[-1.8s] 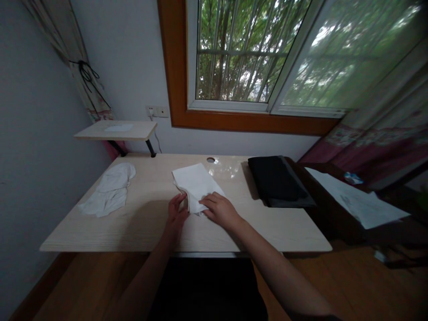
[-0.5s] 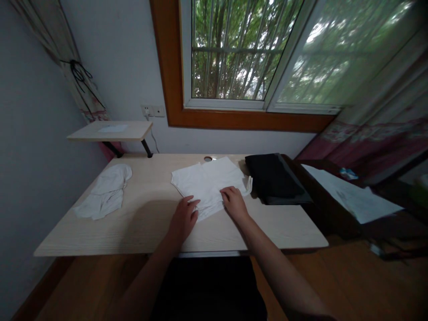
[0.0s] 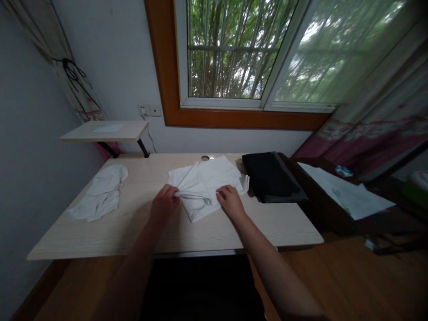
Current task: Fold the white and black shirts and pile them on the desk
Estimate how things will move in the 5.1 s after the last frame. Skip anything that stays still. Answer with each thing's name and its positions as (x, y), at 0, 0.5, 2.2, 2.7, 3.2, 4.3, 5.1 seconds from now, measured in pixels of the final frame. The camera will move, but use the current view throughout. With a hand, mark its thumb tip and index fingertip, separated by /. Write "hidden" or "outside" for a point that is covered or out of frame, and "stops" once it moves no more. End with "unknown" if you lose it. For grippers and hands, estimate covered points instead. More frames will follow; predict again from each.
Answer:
white shirt: (206, 185) (180, 186) (186, 195) (173, 192) (179, 201) (190, 197) (194, 200)
left hand: (176, 198)/(181, 194) (90, 200)/(89, 195) (170, 175)/(172, 181) unknown
right hand: (219, 194)/(216, 192) (214, 198)/(212, 193) (208, 204)/(206, 200) (242, 188)/(241, 187) (228, 192)/(225, 187) (235, 190)/(231, 187) (232, 186)/(230, 187)

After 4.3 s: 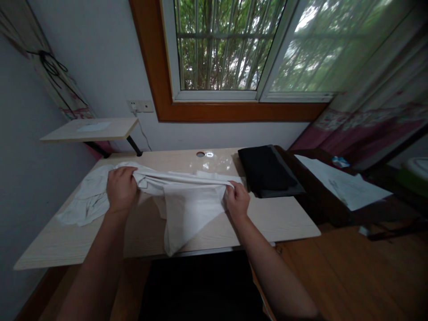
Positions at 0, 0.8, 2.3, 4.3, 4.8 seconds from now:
white shirt: (184, 196) (188, 199) (176, 171) (211, 200) (107, 181)
left hand: (133, 177)/(137, 170) (179, 206)/(181, 207) (143, 144)/(137, 147) (204, 200)/(200, 187) (89, 176)/(78, 173)
right hand: (230, 186)/(227, 183) (228, 182)/(226, 183) (212, 197)/(209, 190) (232, 183)/(222, 179) (228, 183)/(226, 182)

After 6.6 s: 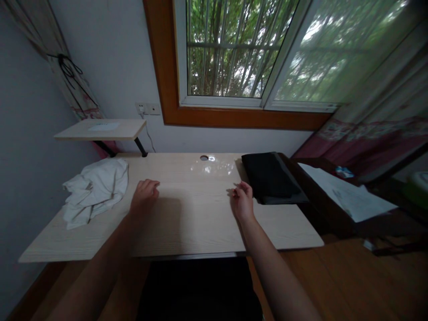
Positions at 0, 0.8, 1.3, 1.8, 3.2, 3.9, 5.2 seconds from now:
black shirt with logo: (267, 175) (267, 175) (267, 175) (267, 175) (251, 179) (223, 183) (196, 196)
left hand: (155, 189)/(160, 184) (162, 193)/(167, 190) (161, 192)/(166, 191) (162, 192)/(166, 192) (163, 194)/(167, 193) (164, 195)/(168, 195) (167, 195)/(169, 185)
right hand: (237, 188)/(243, 183) (246, 187)/(259, 180) (248, 184)/(263, 181) (246, 184)/(261, 180) (225, 194)/(223, 182) (205, 205)/(199, 202) (206, 207)/(199, 199)

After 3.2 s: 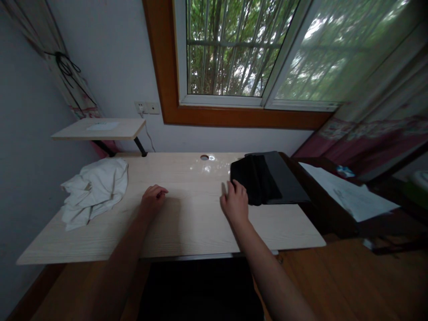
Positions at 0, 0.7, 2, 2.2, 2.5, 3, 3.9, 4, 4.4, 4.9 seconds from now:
black shirt with logo: (253, 179) (224, 183) (196, 196) (195, 196) (188, 191) stops
left hand: (163, 194)/(167, 194) (164, 195)/(168, 195) (167, 195)/(169, 186) (170, 196)/(168, 183) (159, 189)/(156, 179) (179, 209)/(180, 201) (175, 200)/(175, 202) (170, 194)/(170, 197) (143, 184)/(143, 184) (146, 190)/(147, 183)
right hand: (226, 194)/(224, 182) (206, 206)/(200, 202) (207, 208)/(199, 199) (207, 204)/(202, 202) (214, 196)/(209, 193) (218, 197)/(214, 188) (208, 204)/(207, 188) (212, 201)/(209, 186) (240, 188)/(240, 183) (207, 207)/(203, 205)

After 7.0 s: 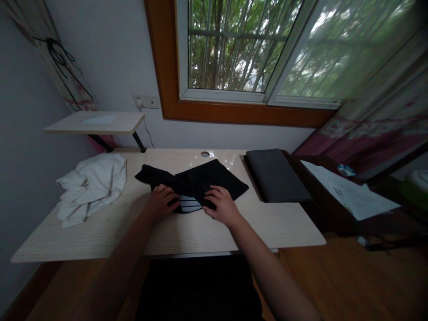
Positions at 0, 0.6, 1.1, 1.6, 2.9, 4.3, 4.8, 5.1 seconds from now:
black shirt with logo: (193, 186) (197, 187) (195, 187) (184, 187) (183, 193) (184, 193) (189, 191) (199, 195)
left hand: (179, 202)/(179, 198) (178, 202)/(180, 192) (156, 187)/(157, 182) (156, 185)/(142, 176) (145, 187)/(144, 182) (164, 180)/(167, 180) (185, 167)/(186, 165) (195, 197)/(180, 167)
right hand: (204, 207)/(204, 201) (232, 187)/(228, 183) (243, 187)/(239, 184) (234, 192)/(230, 188) (219, 192)/(216, 177) (203, 204)/(203, 186) unknown

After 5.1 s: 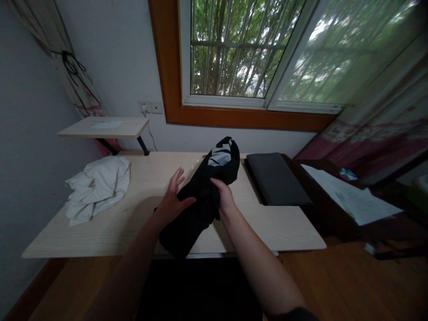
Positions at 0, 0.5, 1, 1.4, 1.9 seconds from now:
black shirt with logo: (199, 196) (180, 198) (90, 183) (93, 176) (94, 177)
left hand: (196, 198)/(182, 169) (172, 194)/(169, 182) (62, 170)/(54, 152) (112, 169)/(103, 158) (122, 179)/(124, 166)

